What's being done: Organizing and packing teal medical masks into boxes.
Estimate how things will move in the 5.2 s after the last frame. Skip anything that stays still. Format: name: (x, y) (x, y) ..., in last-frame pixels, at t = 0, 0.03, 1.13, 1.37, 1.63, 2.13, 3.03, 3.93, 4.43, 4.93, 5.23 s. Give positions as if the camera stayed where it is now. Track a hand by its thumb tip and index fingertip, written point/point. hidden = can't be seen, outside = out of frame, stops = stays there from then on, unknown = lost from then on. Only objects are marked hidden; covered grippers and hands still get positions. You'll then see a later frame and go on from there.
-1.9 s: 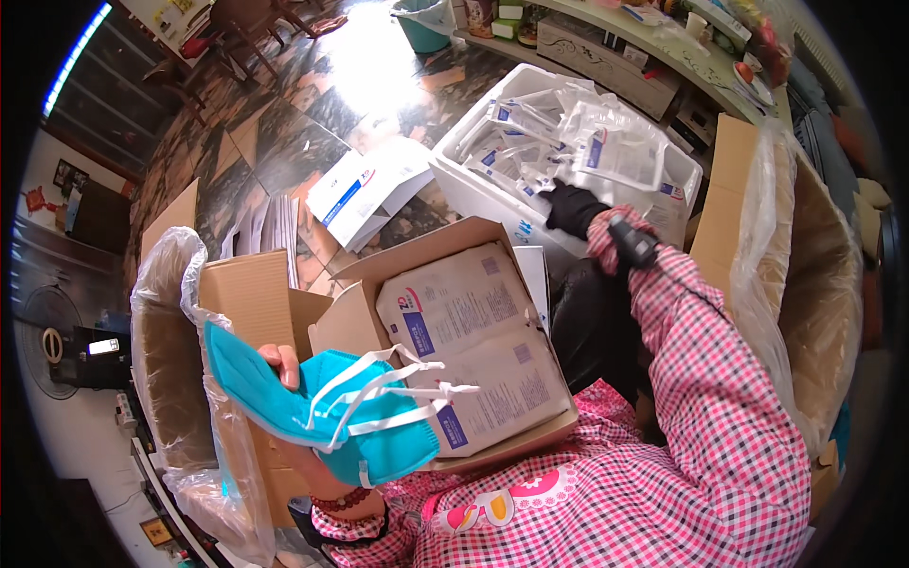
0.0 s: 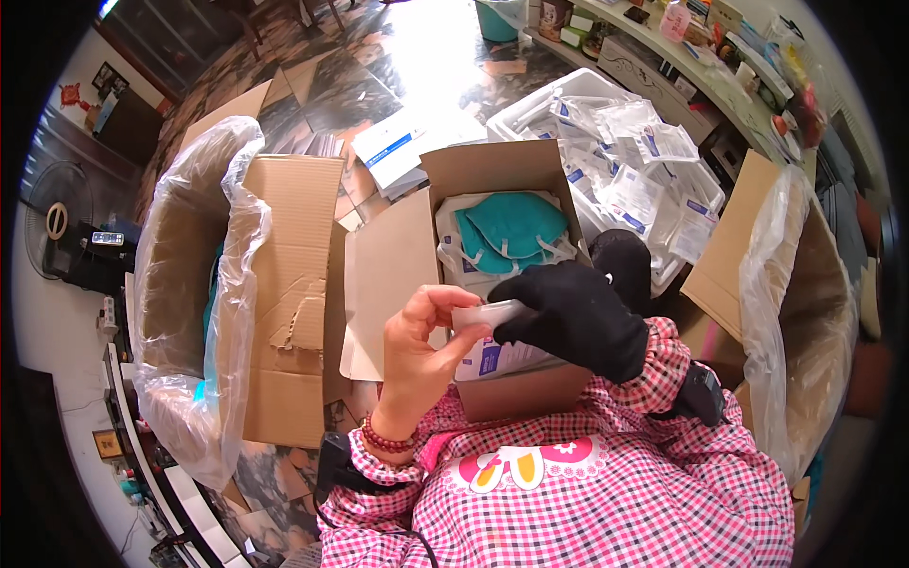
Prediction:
teal masks with white straps: (511, 231) (511, 231) (511, 231) (511, 231) (511, 231) (511, 231) (511, 231) (511, 231) (511, 231) (494, 253) (504, 261)
teal masks with white straps: hidden hidden hidden hidden hidden hidden hidden (467, 279) (516, 331) (506, 346) (507, 333)
white printed mask wrapper: (490, 327) (490, 326) (547, 316) (533, 358) (526, 339) (544, 330) (520, 302) (649, 211) (667, 144) stops
left hand: (483, 324)/(471, 303) (485, 323)/(472, 300) (465, 277)/(459, 282) (436, 258)/(432, 262) (428, 238)/(420, 223) (525, 340)/(539, 294) (463, 313)/(484, 267) (443, 299)/(439, 254) (509, 338)/(496, 316) (501, 333)/(492, 313) (501, 312)/(492, 287)
right hand: (512, 329)/(509, 300) (509, 331)/(507, 304) (501, 355)/(510, 348) (516, 395)/(533, 384) (563, 340)/(588, 314) (547, 288)/(563, 276) (592, 233)/(592, 233) (700, 184)/(698, 179) (607, 189)/(601, 169) (515, 264)/(514, 212) (538, 270)/(529, 247)

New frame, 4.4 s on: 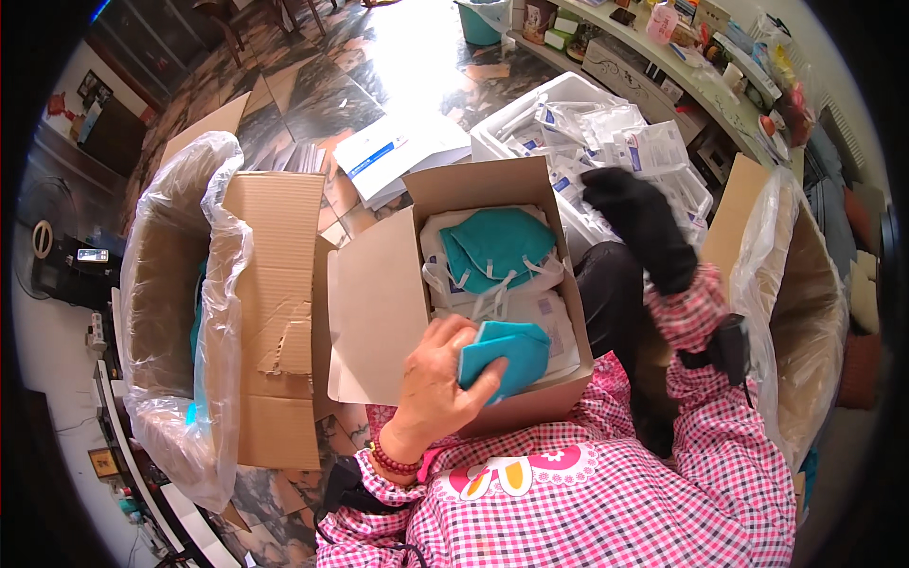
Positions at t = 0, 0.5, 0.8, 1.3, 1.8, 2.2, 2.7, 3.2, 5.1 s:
teal masks with white straps: (497, 248) (481, 275) (493, 288) (484, 273) (499, 308) (502, 324) (529, 303) (545, 288) (580, 292)
teal masks with white straps: (506, 356) (496, 372) (497, 358) (489, 327) hidden hidden hidden hidden hidden
left hand: (499, 363)/(485, 341) (491, 358)/(481, 339) (490, 337)/(480, 313) (489, 312)/(460, 298) (466, 288)/(455, 286) (474, 295)/(485, 284) (513, 323)/(496, 278) (499, 311)/(494, 298) (528, 301)/(540, 279)
right hand: (596, 204)/(589, 182) (502, 282)/(499, 229) (526, 291)/(516, 268) (525, 312)/(540, 231) (538, 332)/(527, 285) (512, 337)/(512, 305) (535, 322)/(545, 281) (551, 299)/(545, 262) (583, 268)/(566, 256)

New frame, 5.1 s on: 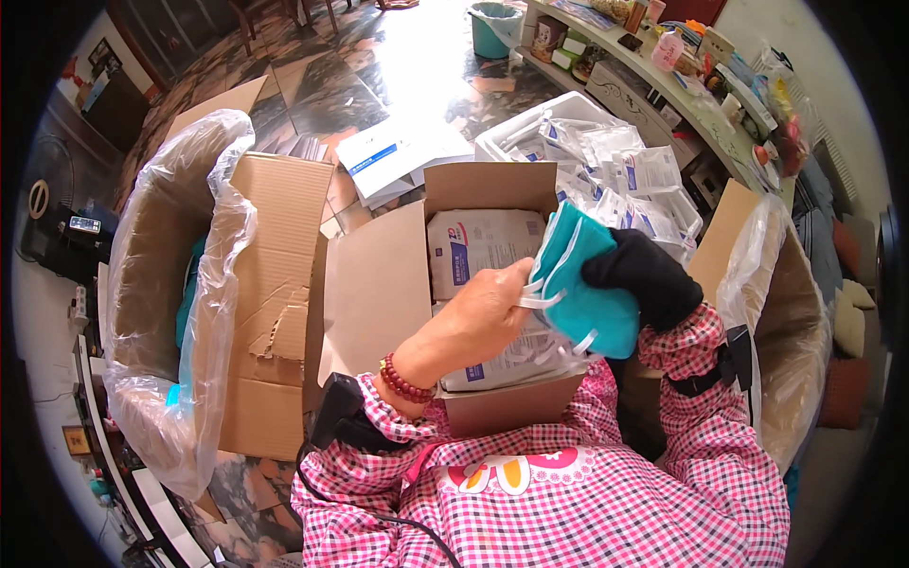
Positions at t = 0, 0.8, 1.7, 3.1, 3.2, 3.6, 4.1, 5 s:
teal masks with white straps: (585, 284) (621, 261) (608, 277) (647, 244) (629, 255) (600, 280) (608, 270) (641, 248)
left hand: (532, 294)/(544, 275) (438, 234)/(445, 277) (562, 286)/(542, 253) (489, 287)/(483, 267) (477, 302)/(466, 270) (565, 326)/(550, 197) (580, 320)/(586, 245) (473, 282)/(490, 285)
right hand: (585, 266)/(568, 257) (600, 211)/(576, 209) (584, 251)/(563, 242) (654, 227)/(616, 233) (644, 223)/(615, 222) (604, 250)/(600, 239) (613, 245)/(615, 233) (646, 228)/(627, 220)

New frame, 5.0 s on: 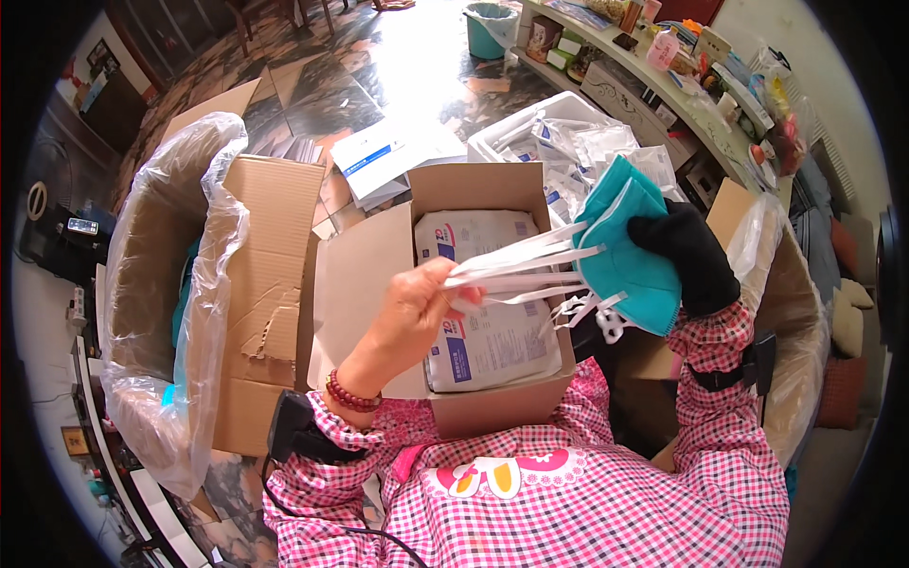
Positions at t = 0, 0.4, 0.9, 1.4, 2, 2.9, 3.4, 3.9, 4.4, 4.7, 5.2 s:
teal masks with white straps: (628, 248) (640, 240) (643, 239) (635, 245) (659, 253) (531, 345) (587, 400) (600, 502) (530, 416) (538, 386) (607, 510)
left hand: (457, 284)/(475, 287) (473, 266)/(468, 287) (480, 259)/(474, 297) (475, 283)/(477, 324) (442, 317)/(432, 351) (492, 310)/(466, 333) (535, 402)/(529, 420) (494, 504)/(465, 493) (482, 406)/(499, 394) (483, 395)/(494, 376) (475, 522)/(445, 511)
right hand: (634, 228)/(614, 220) (660, 206)/(626, 202) unknown

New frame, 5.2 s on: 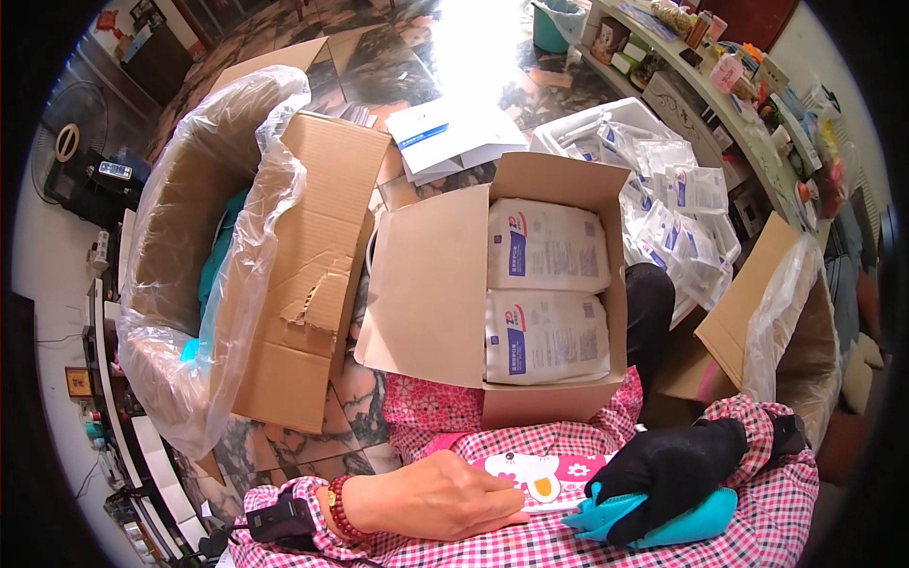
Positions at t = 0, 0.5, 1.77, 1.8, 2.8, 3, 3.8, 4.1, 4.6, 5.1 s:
teal masks with white straps: (646, 517) (638, 376) (637, 268) (637, 269) (690, 236) (702, 243) (740, 203) (788, 210) (791, 260) (649, 332)
left hand: (515, 519)/(488, 507) (331, 345)/(357, 331) (357, 338)/(368, 322) (351, 351)/(361, 332) (565, 371)/(561, 319) (589, 353)/(580, 244) (608, 334)/(618, 354) (609, 356)/(612, 366) (528, 350)/(520, 375) (573, 345)/(528, 356)
right hand: (615, 540)/(591, 521) (636, 320)/(607, 330) (677, 206)/(618, 199) (676, 209)/(619, 201) (765, 181)/(704, 139) (771, 178)/(703, 139) (794, 156)/(749, 127) (808, 156)/(773, 127) (814, 207)/(801, 199) (650, 325)/(641, 285)

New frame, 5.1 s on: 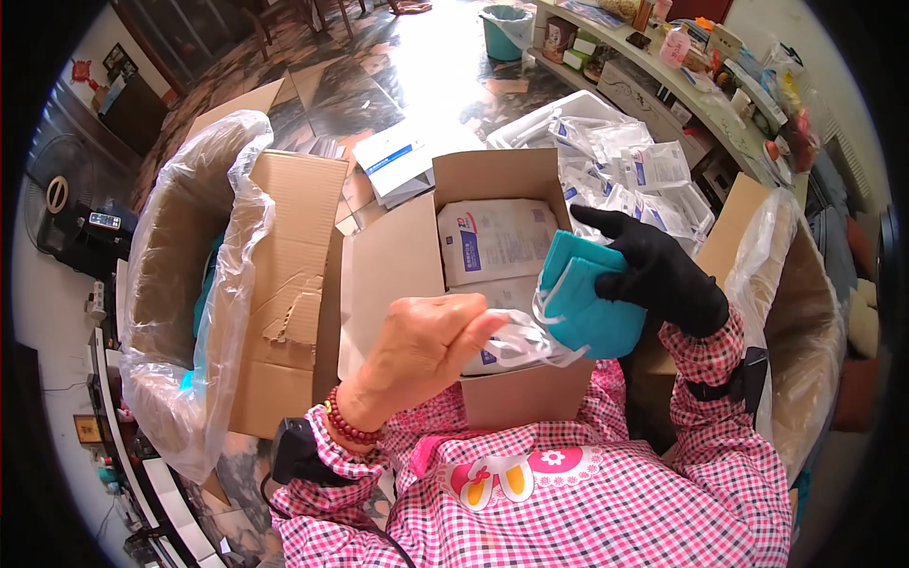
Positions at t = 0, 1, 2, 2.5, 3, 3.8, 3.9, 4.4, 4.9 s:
teal masks with white straps: (589, 298) (567, 443) (596, 418) (628, 472) (573, 480) (616, 488) (619, 490) (611, 483) (549, 488)
left hand: (502, 317)/(466, 335) (565, 346)/(531, 343) (532, 344)/(549, 342) (558, 403)/(542, 416) (537, 410)/(556, 423) (541, 462)/(531, 468) (536, 466)/(526, 473) (501, 474)/(495, 476) (511, 398)/(509, 408)
right hand: (595, 294)/(581, 258) (526, 418)/(500, 410) (573, 410)/(541, 368) (590, 442)/(573, 444) (544, 454)/(547, 447) (559, 460)/(538, 454) (569, 460)/(551, 455) (564, 429)/(563, 434) (503, 449)/(500, 442)

